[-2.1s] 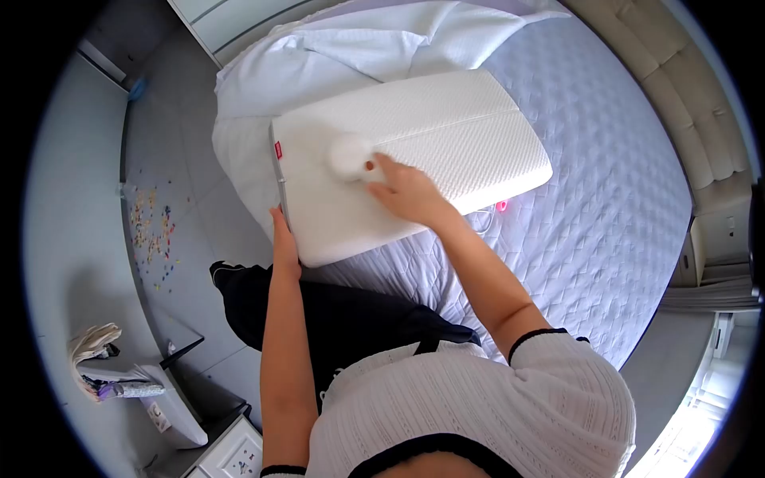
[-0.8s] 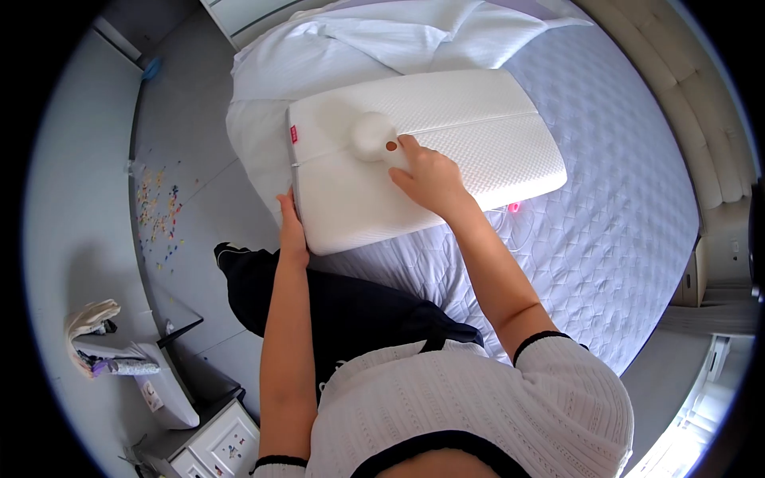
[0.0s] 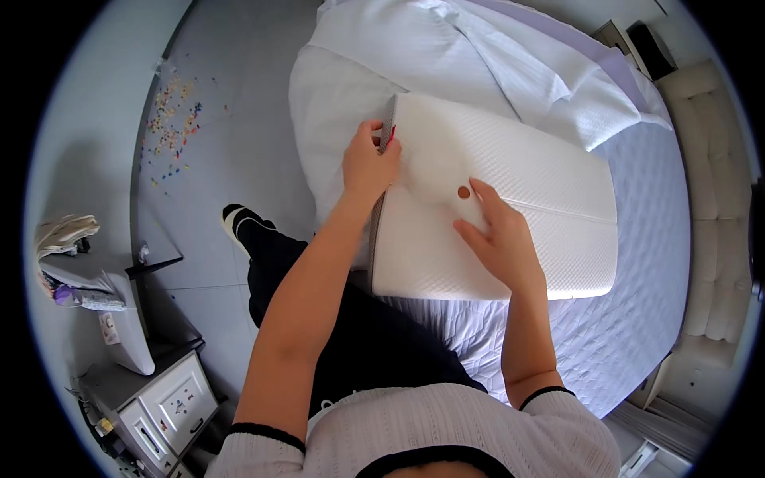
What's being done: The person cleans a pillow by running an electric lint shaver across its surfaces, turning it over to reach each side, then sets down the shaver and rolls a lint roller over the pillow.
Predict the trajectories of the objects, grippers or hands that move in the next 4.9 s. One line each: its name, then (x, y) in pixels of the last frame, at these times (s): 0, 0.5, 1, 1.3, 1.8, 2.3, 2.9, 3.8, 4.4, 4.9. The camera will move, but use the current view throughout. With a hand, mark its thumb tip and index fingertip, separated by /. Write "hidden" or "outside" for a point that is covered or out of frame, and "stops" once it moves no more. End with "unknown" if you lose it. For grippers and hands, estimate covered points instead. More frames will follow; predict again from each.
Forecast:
white electric lint shaver: (453, 188) (439, 131) (433, 185) (431, 147) (434, 169) (435, 154) (437, 102) (434, 110) (449, 119) (478, 147)
white pillow with red tag: (495, 203) (476, 193) (470, 195) (468, 194) (468, 194) (468, 193) (471, 194) (476, 193) (476, 193) (487, 195)
left hand: (400, 145)/(379, 127) (392, 136)/(388, 143) (382, 131)/(387, 135) (379, 132)/(386, 131) (378, 132)/(385, 132) (380, 133)/(384, 134) (379, 134)/(381, 134) (381, 132)/(381, 138) (387, 137)/(385, 139) (409, 116)/(411, 109)
right hand: (462, 222)/(477, 181) (448, 162)/(457, 123) (447, 214)/(448, 169) (440, 178)/(448, 135) (450, 198)/(447, 148) (452, 180)/(448, 138) (447, 127)/(453, 98) (440, 138)/(454, 105) (456, 147)/(470, 115) (478, 175)/(497, 141)

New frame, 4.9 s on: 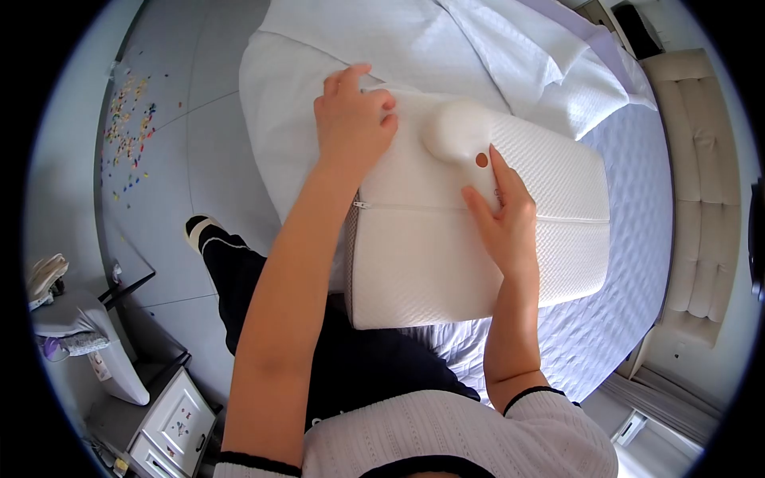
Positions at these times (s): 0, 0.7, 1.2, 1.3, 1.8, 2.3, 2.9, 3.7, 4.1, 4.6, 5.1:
white electric lint shaver: (471, 155) (460, 163) (456, 170) (452, 168) (453, 168) (451, 170) (451, 170) (451, 170) (452, 170) (439, 178) (440, 197)
left hand: (383, 114)/(385, 105) (263, 77)/(264, 77) (381, 117)/(383, 110) (382, 113)/(382, 111) (371, 115)/(369, 112) (387, 114)/(385, 110) (366, 103)/(361, 101) (387, 108)/(387, 103) (353, 80)/(352, 79) (122, 143)/(127, 133) (118, 151)/(111, 144)
right hand: (471, 190)/(495, 149) (459, 200)/(483, 154) (455, 206)/(478, 160) (452, 204)/(476, 158) (454, 205)/(478, 158) (454, 205)/(478, 157) (452, 205)/(476, 158) (452, 207)/(476, 157) (450, 207)/(475, 160) (446, 217)/(461, 167) (449, 235)/(467, 187)

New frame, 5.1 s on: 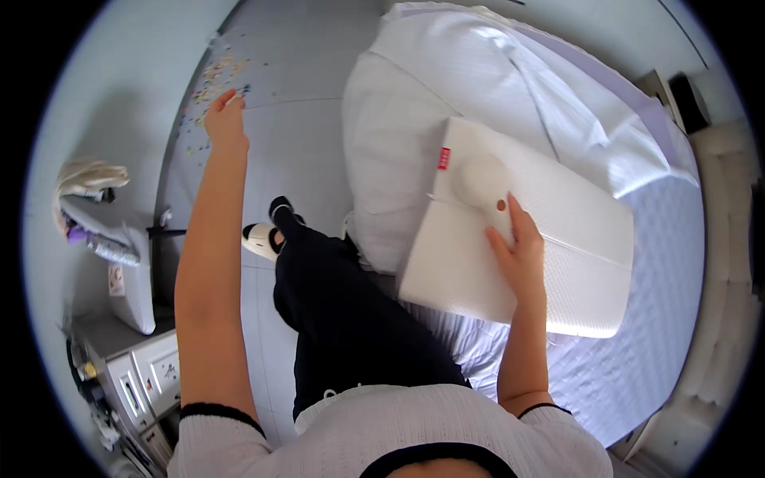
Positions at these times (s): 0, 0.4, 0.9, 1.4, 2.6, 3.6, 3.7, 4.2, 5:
white electric lint shaver: (491, 201) (544, 197) (501, 166) (552, 227) (562, 236) (464, 206) (463, 207) (580, 250) (566, 243)
left hand: (242, 97)/(236, 90) (443, 148)/(424, 127) (437, 160)/(431, 156) (436, 159)/(433, 163) (435, 155)/(435, 160) (437, 157)/(435, 161) (435, 157)/(433, 160) (441, 166)/(427, 170) (437, 174)/(424, 176)
right hand: (493, 232)/(512, 196) (538, 223)/(560, 201) (496, 192)/(520, 164) (544, 251)/(565, 227) (555, 260)/(576, 239) (466, 242)/(486, 204) (462, 243)/(484, 205) (569, 271)/(586, 256) (554, 267)/(573, 253)

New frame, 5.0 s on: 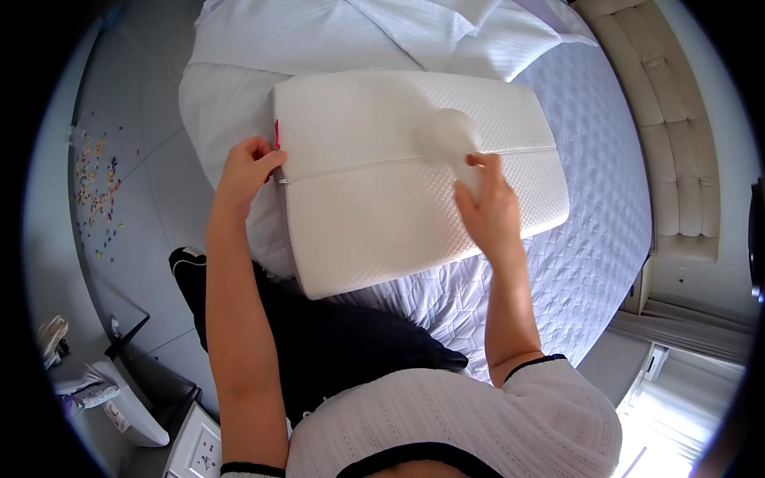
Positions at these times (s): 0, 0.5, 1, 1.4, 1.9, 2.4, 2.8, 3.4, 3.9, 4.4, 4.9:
white electric lint shaver: (461, 154) (389, 159) (410, 153) (482, 149) (338, 157) (487, 135) (329, 142) (475, 121) (303, 121) (467, 103) (331, 110)
left hand: (283, 153)/(271, 162) (283, 154)/(273, 162) (282, 154)/(271, 162) (282, 153)/(273, 162) (281, 153)/(269, 158) (287, 136)/(260, 141) (277, 131)/(266, 148) (276, 131)/(273, 149) stops
right hand: (460, 186)/(476, 161) (392, 197)/(403, 167) (414, 188)/(425, 159) (476, 176)/(493, 155) (348, 199)/(354, 164) (479, 159)/(497, 141) (335, 181)/(346, 147) (471, 144)/(488, 128) (314, 155)/(323, 123) (462, 124)/(478, 110) (334, 141)/(348, 111)

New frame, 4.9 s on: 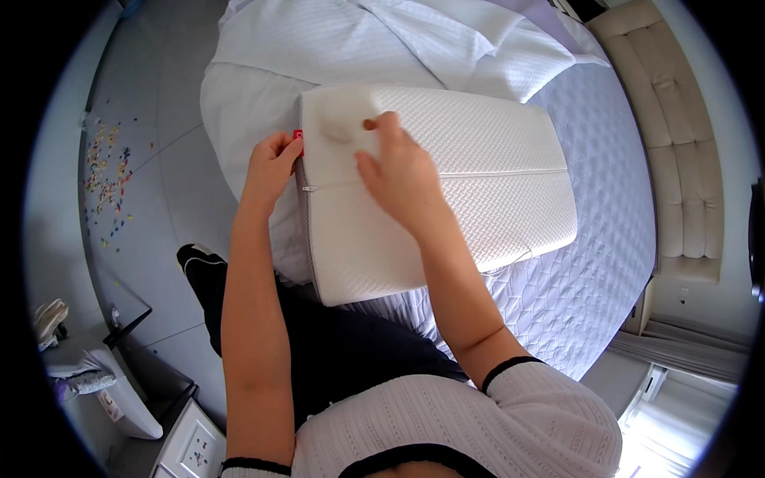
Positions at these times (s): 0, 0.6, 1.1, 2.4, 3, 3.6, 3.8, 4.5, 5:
white electric lint shaver: (360, 123) (476, 109) (393, 91) (341, 70) (318, 69) (471, 77) (467, 79) (414, 72) (501, 88)
white pillow with red tag: (438, 182) (434, 181) (431, 179) (420, 175) (420, 177) (425, 179) (427, 180) (434, 182) (436, 181)
right hand: (361, 154)/(376, 126) (468, 127)/(486, 113) (399, 110)/(405, 89) (355, 81)/(355, 59) (325, 65)/(337, 62) (481, 80)/(489, 82) (476, 79)/(487, 82) (421, 75)/(430, 67) (505, 94)/(515, 96)

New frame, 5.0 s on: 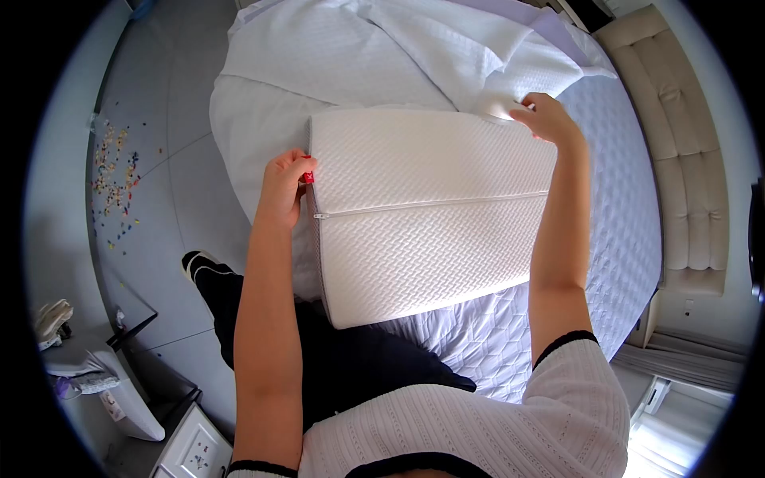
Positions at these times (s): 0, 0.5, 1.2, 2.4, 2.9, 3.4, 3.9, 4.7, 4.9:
white electric lint shaver: (510, 109) (359, 111) (480, 123) (427, 121) (454, 128) (462, 135) (474, 135) (416, 122) (462, 110)
right hand: (514, 115)/(524, 117) (372, 131)/(383, 109) (477, 139)/(492, 125) (423, 140)/(439, 121) (453, 147)/(468, 129) (457, 156)/(474, 139) (472, 154)/(486, 137) (419, 144)/(433, 122) (465, 125)/(477, 111)

